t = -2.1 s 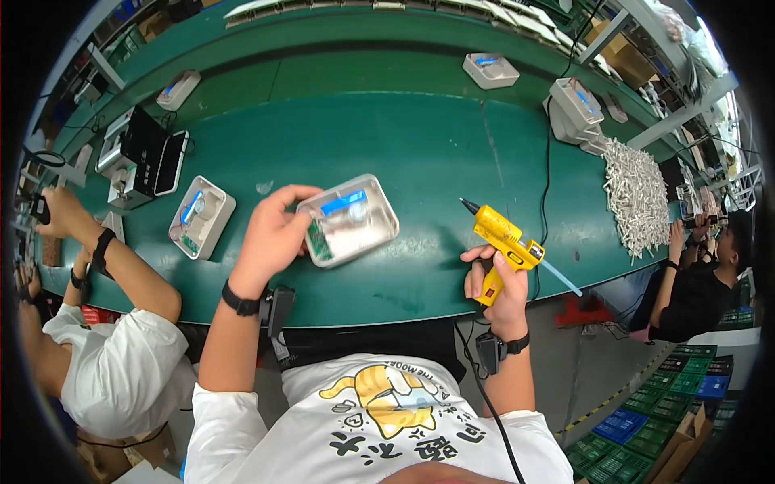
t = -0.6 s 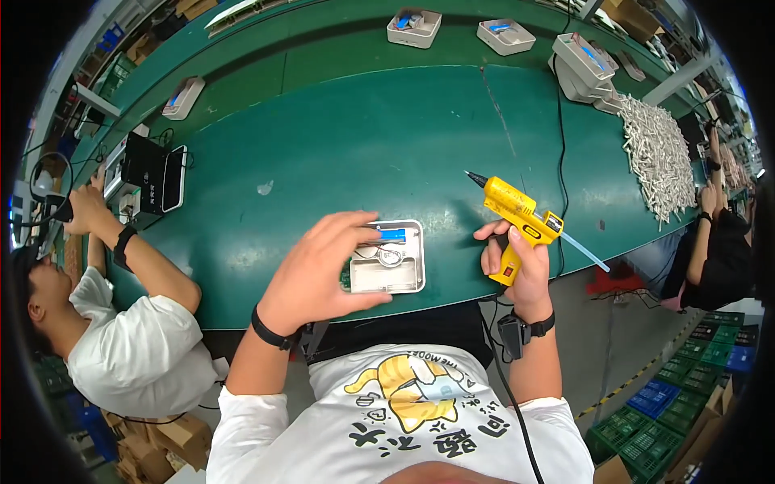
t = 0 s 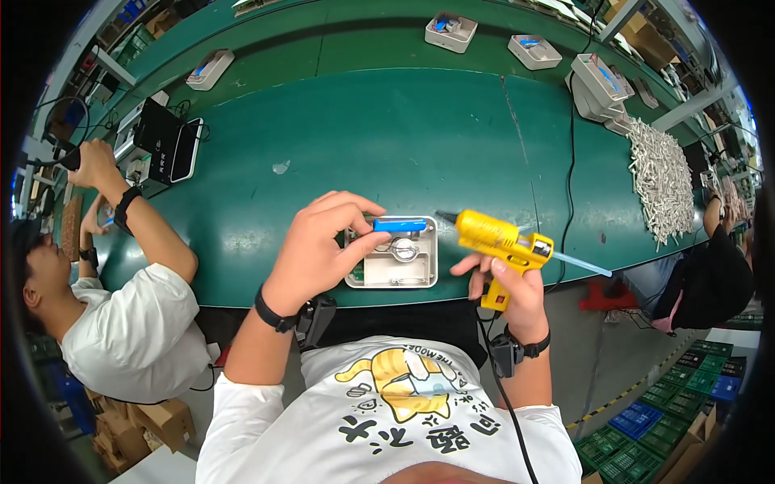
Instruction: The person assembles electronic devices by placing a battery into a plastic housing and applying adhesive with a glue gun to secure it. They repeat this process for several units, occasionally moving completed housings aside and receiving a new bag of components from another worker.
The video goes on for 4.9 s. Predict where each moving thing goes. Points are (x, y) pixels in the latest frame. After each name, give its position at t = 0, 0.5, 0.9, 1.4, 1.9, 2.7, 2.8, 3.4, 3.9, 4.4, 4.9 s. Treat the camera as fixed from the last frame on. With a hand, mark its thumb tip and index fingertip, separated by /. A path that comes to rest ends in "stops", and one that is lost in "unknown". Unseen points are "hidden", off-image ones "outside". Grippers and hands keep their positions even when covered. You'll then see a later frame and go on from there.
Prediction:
yellow hot glue gun: (500, 242) (413, 238) (453, 247) (478, 248) (481, 258) (484, 254) (486, 262) (488, 267) (440, 258) (432, 247) (542, 229)
white plastic housing: (391, 252) (391, 252) (391, 252) (391, 252) (391, 252) (392, 259) (393, 259) (389, 256) (384, 261) (383, 256) (382, 189)
blue cylindrical battery: (398, 225) (361, 197) (365, 203) (383, 228) (388, 232) (400, 238) (402, 238) (400, 240) (400, 240) (400, 240) (384, 170)
left hand: (383, 236)/(363, 235) (358, 221)/(348, 225) (365, 225)/(353, 228) (379, 236)/(366, 234) (380, 235)/(371, 230) (387, 238)/(392, 228) (387, 238)/(392, 228) (383, 236)/(392, 226) (362, 254)/(393, 226) (357, 241)/(386, 215) (344, 176)/(360, 164)
right hand: (495, 257)/(477, 245) (410, 264)/(407, 256) (443, 270)/(434, 263) (466, 269)/(463, 268) (471, 275)/(464, 264) (473, 277)/(468, 272) (475, 279)/(471, 274) (474, 289)/(472, 275) (433, 283)/(431, 276) (424, 273)/(422, 264) (528, 243)/(516, 237)

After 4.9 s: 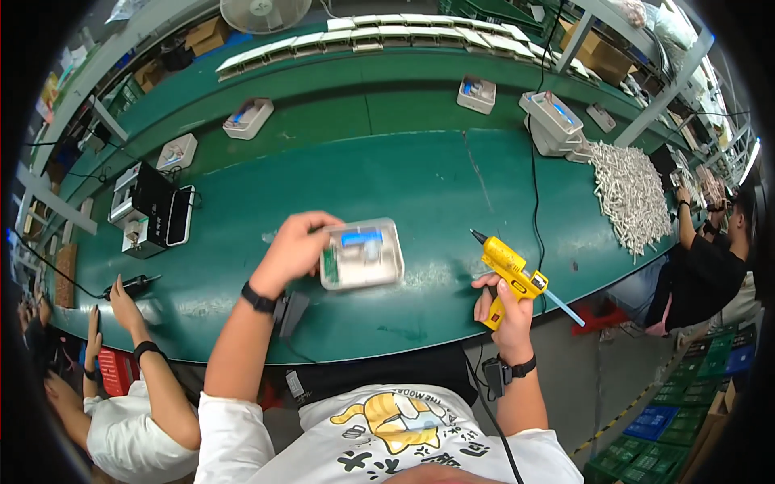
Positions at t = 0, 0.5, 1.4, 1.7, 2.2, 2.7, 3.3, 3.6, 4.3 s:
yellow hot glue gun: (511, 269) (507, 267) (503, 251) (500, 253) (444, 254) (371, 261) (415, 250) (418, 257) (418, 256)
white plastic housing: (361, 254) (412, 70) stops
white plastic housing: (248, 117) (248, 117) (353, 308) (359, 319) (329, 275) stops
blue cylindrical battery: (361, 237) (406, 68) (406, 68) (406, 68) hidden hidden hidden hidden hidden
blue cylindrical battery: (237, 117) (237, 117) (354, 288) (361, 299) (316, 246) (318, 238) (316, 248) (333, 260) (336, 261)
left hand: (326, 242)/(340, 230) (291, 148)/(281, 122) (346, 322)/(334, 315) (344, 297)/(332, 292) (319, 273)/(307, 277) (316, 262)/(310, 266) (322, 269)/(310, 266) (334, 277)/(325, 265) (333, 277)/(324, 267)
right hand: (500, 283)/(488, 280) (497, 280)/(487, 278) (497, 265)/(486, 265) (494, 266)/(482, 267) (439, 268)/(425, 268) (371, 281)/(371, 285) (411, 266)/(407, 271) (414, 276)/(414, 280) (413, 273)/(412, 278)

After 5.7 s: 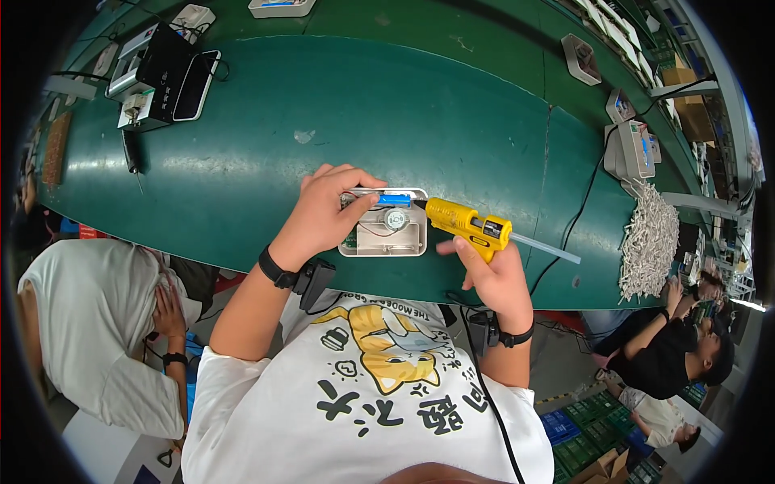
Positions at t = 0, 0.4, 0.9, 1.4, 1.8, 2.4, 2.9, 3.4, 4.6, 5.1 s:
yellow hot glue gun: (467, 224) (462, 227) (463, 229) (409, 222) (420, 217) (536, 230) (551, 233) (540, 226) (554, 252) (585, 274)
white plastic housing: (384, 223) (383, 221) (382, 223) (388, 223) (391, 221) (371, 201) (526, 33) stops
white plastic housing: (281, 6) (281, 6) (281, 6) (281, 6) (281, 6) (281, 6) (281, 6) outside (491, 126) (491, 126)
blue cylindrical battery: (391, 200) (390, 199) (384, 198) (384, 198) (384, 198) (381, 183) (516, 28) stops
blue cylindrical battery: (279, 4) (279, 4) (279, 4) (279, 4) (279, 4) (279, 4) (279, 4) outside (469, 96) (469, 96)
left hand: (374, 201)/(381, 190) (373, 199)/(379, 189) (358, 202)/(374, 186) (349, 212)/(379, 187) (348, 210)/(379, 185) (343, 178)/(365, 164) (413, 83)/(422, 46) (341, 24)/outside (450, 108)/(476, 62) (648, 301)/(676, 279)
right hand: (457, 238)/(452, 238) (452, 246)/(445, 241) (451, 246)/(446, 239) (410, 240)/(412, 225) (418, 236)/(419, 219) (510, 236)/(497, 235) (516, 234)/(506, 227) (503, 218)/(492, 209) (523, 242)/(510, 233) (606, 424)/(609, 391)

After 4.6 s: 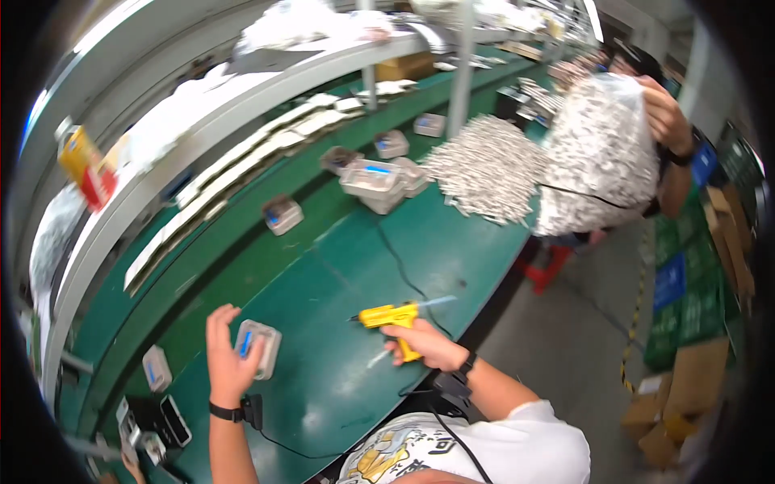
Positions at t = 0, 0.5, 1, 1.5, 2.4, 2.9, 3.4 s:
yellow hot glue gun: (389, 318) (417, 299) stops
clear bag of white plastic parts: (596, 157) (596, 157) (582, 178) (538, 169) (298, 17) outside outside
left hand: (259, 340)/(239, 313) (431, 261)/(428, 216) (615, 123)/(574, 58) (572, 90)/(544, 80) unknown
right hand: (390, 328)/(385, 331) (642, 263)/(613, 251) (625, 195)/(596, 166) (598, 184)/(574, 169) (617, 274)/(615, 268) outside (264, 11)/outside

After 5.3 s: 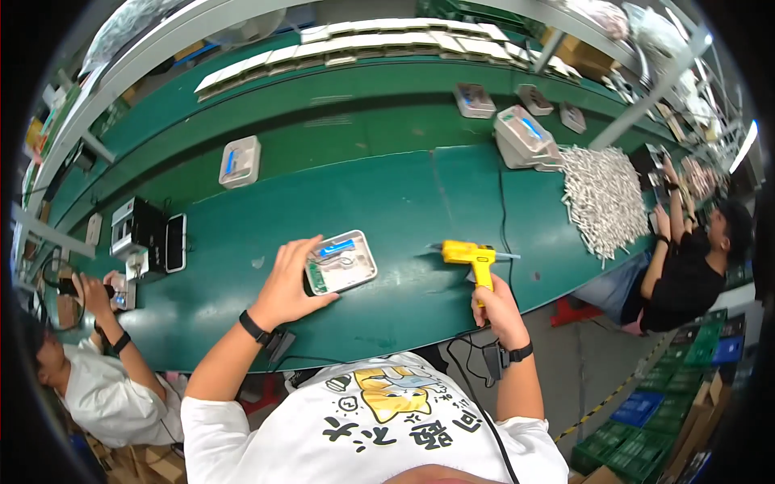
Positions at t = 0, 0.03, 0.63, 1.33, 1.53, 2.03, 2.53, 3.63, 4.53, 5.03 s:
yellow hot glue gun: (470, 255) (475, 250) (459, 264) (435, 248) (435, 249) (391, 273) (371, 278) (410, 277) stops
white plastic housing: (340, 264) (343, 263) (327, 266) (327, 266) (327, 266) (327, 266) (327, 266) (327, 266) (333, 290) (334, 288)
white plastic housing: (240, 161) (240, 161) (258, 165) (274, 237) stops
blue cylindrical battery: (335, 248) (338, 248) (343, 248) (344, 251) (351, 260) (330, 254) (327, 252) (333, 273) (336, 275) (324, 272)
blue cylindrical battery: (230, 162) (230, 162) (247, 161) (264, 228) stops
left hand: (333, 281)/(315, 223) (335, 287)/(320, 229) (265, 186)/(233, 164) (335, 264)/(327, 265) (343, 270)/(332, 271) (325, 278)/(321, 278) (327, 277)/(323, 279) (344, 282)/(337, 277) (343, 279)/(345, 269) (338, 280)/(343, 270)
right hand: (476, 291)/(480, 283) (474, 291)/(476, 284) (443, 290)/(447, 272) (425, 277)/(425, 266) (427, 277)/(426, 267) (395, 298)/(396, 296) (377, 307)/(386, 299) (407, 305)/(418, 297) stops

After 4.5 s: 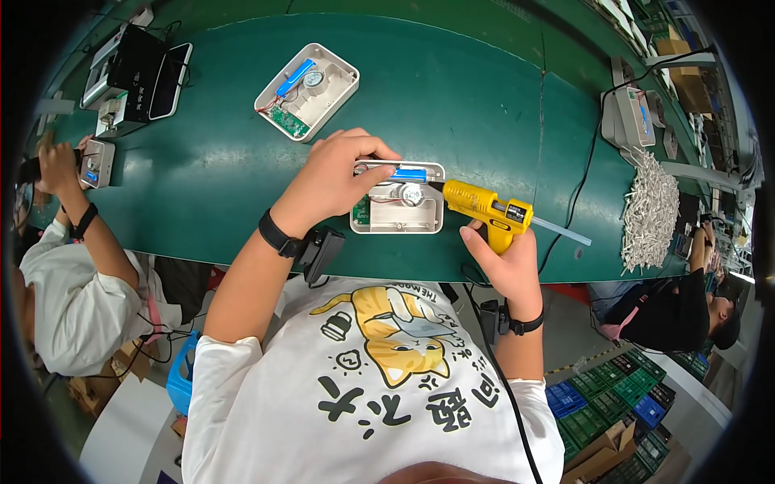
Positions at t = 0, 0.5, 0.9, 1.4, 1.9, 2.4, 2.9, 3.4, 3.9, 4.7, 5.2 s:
yellow hot glue gun: (487, 208) (489, 212) (448, 203) (447, 191) (533, 211) (538, 201) (536, 203) (463, 205) (406, 186) (461, 193) (469, 196)
white plastic housing: (397, 197) (397, 193) (393, 193) (396, 194) (448, 109) (513, 6) stops
white plastic housing: (306, 92) (306, 92) (306, 92) (306, 92) (306, 92) (316, 84) (376, 192) (377, 200) stops
blue cylindrical battery: (406, 174) (394, 167) (394, 167) (394, 167) (440, 91) outside stops
blue cylindrical battery: (295, 77) (295, 77) (295, 77) (295, 77) (295, 77) (297, 76) (382, 171) (387, 151) (367, 136) (378, 169) (384, 176)
left hand: (387, 171)/(394, 159) (382, 172)/(391, 160) (363, 188)/(395, 156) (358, 180)/(388, 153) (404, 112)/(412, 88) (307, 118)/(288, 61) (359, 191)/(354, 158) (366, 172)/(357, 172) (350, 160)/(347, 161) (357, 179)/(353, 166) (360, 184)/(361, 170)
right hand: (464, 232)/(476, 225) (461, 235)/(472, 227) (431, 229)/(444, 222) (431, 225)/(443, 215) (515, 225)/(515, 219) (522, 219)/(519, 210) (522, 223)/(517, 212) (449, 234)/(444, 228) (400, 211)/(399, 199) (444, 215)/(443, 206) (452, 218)/(450, 216)

